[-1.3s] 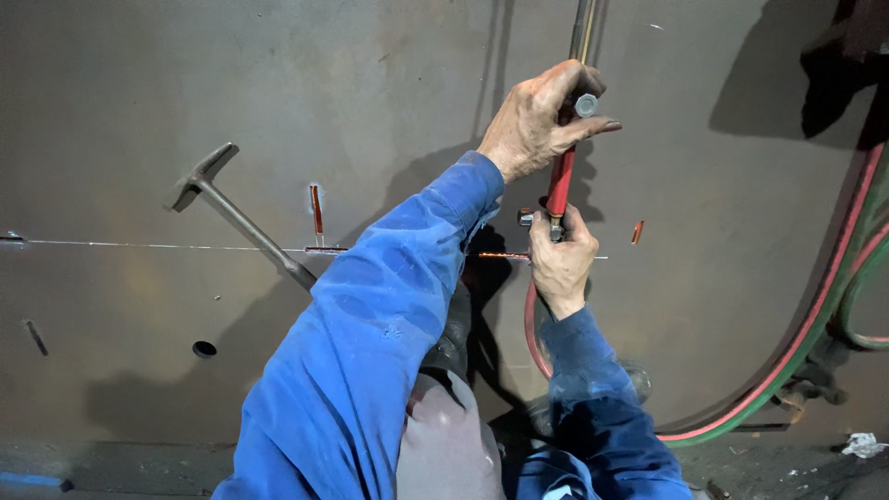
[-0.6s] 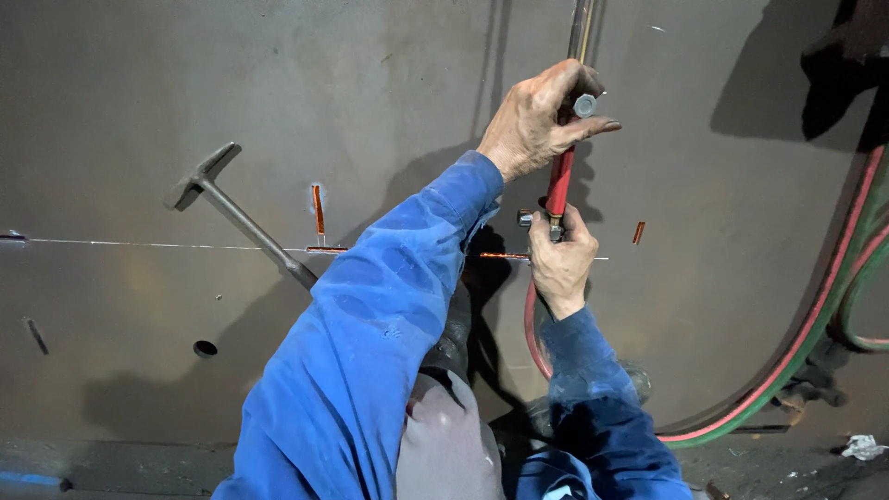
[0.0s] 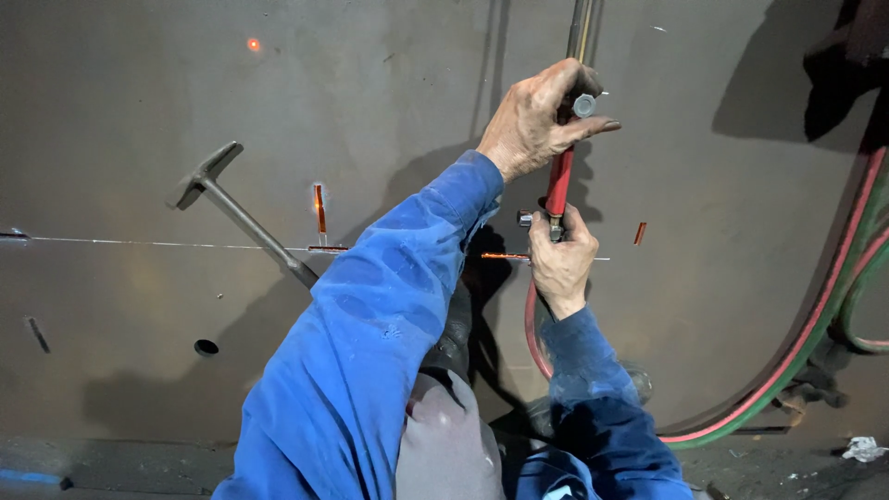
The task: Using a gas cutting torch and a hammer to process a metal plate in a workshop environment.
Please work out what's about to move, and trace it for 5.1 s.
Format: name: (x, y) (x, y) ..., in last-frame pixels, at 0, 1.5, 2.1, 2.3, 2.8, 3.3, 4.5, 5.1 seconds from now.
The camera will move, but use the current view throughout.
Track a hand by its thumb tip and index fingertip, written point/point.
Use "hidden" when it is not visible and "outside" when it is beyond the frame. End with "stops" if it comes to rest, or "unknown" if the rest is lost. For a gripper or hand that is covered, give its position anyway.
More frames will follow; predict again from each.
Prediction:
left hand: (614, 128)/(589, 91) (610, 126)/(582, 90) (608, 123)/(581, 88) (607, 123)/(579, 88) (606, 125)/(577, 88) (605, 125)/(574, 88) (601, 123)/(568, 87) (600, 122)/(566, 87)

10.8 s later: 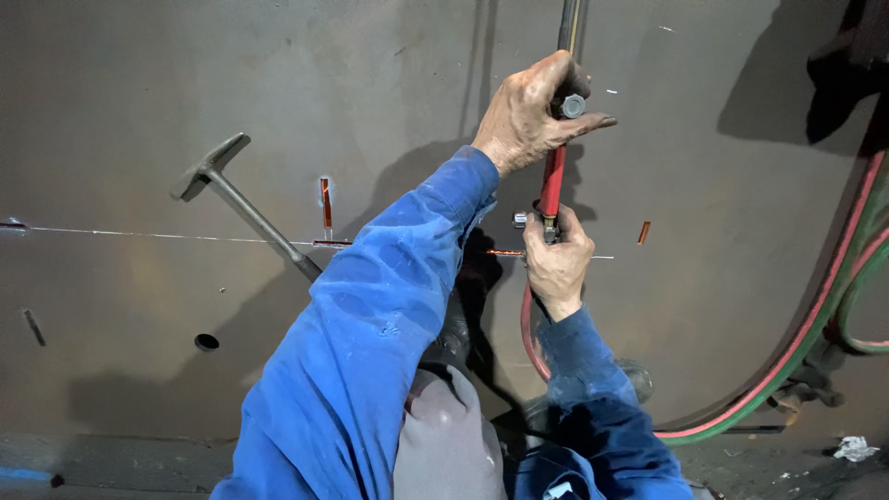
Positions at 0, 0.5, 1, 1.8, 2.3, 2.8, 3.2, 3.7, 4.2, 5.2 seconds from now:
left hand: (611, 124)/(574, 86) (612, 124)/(576, 86) (615, 123)/(576, 88) (614, 122)/(576, 87) (618, 124)/(582, 88) (620, 126)/(583, 89) (624, 127)/(586, 87) (626, 128)/(585, 90) (630, 127)/(588, 89) (629, 131)/(598, 89)

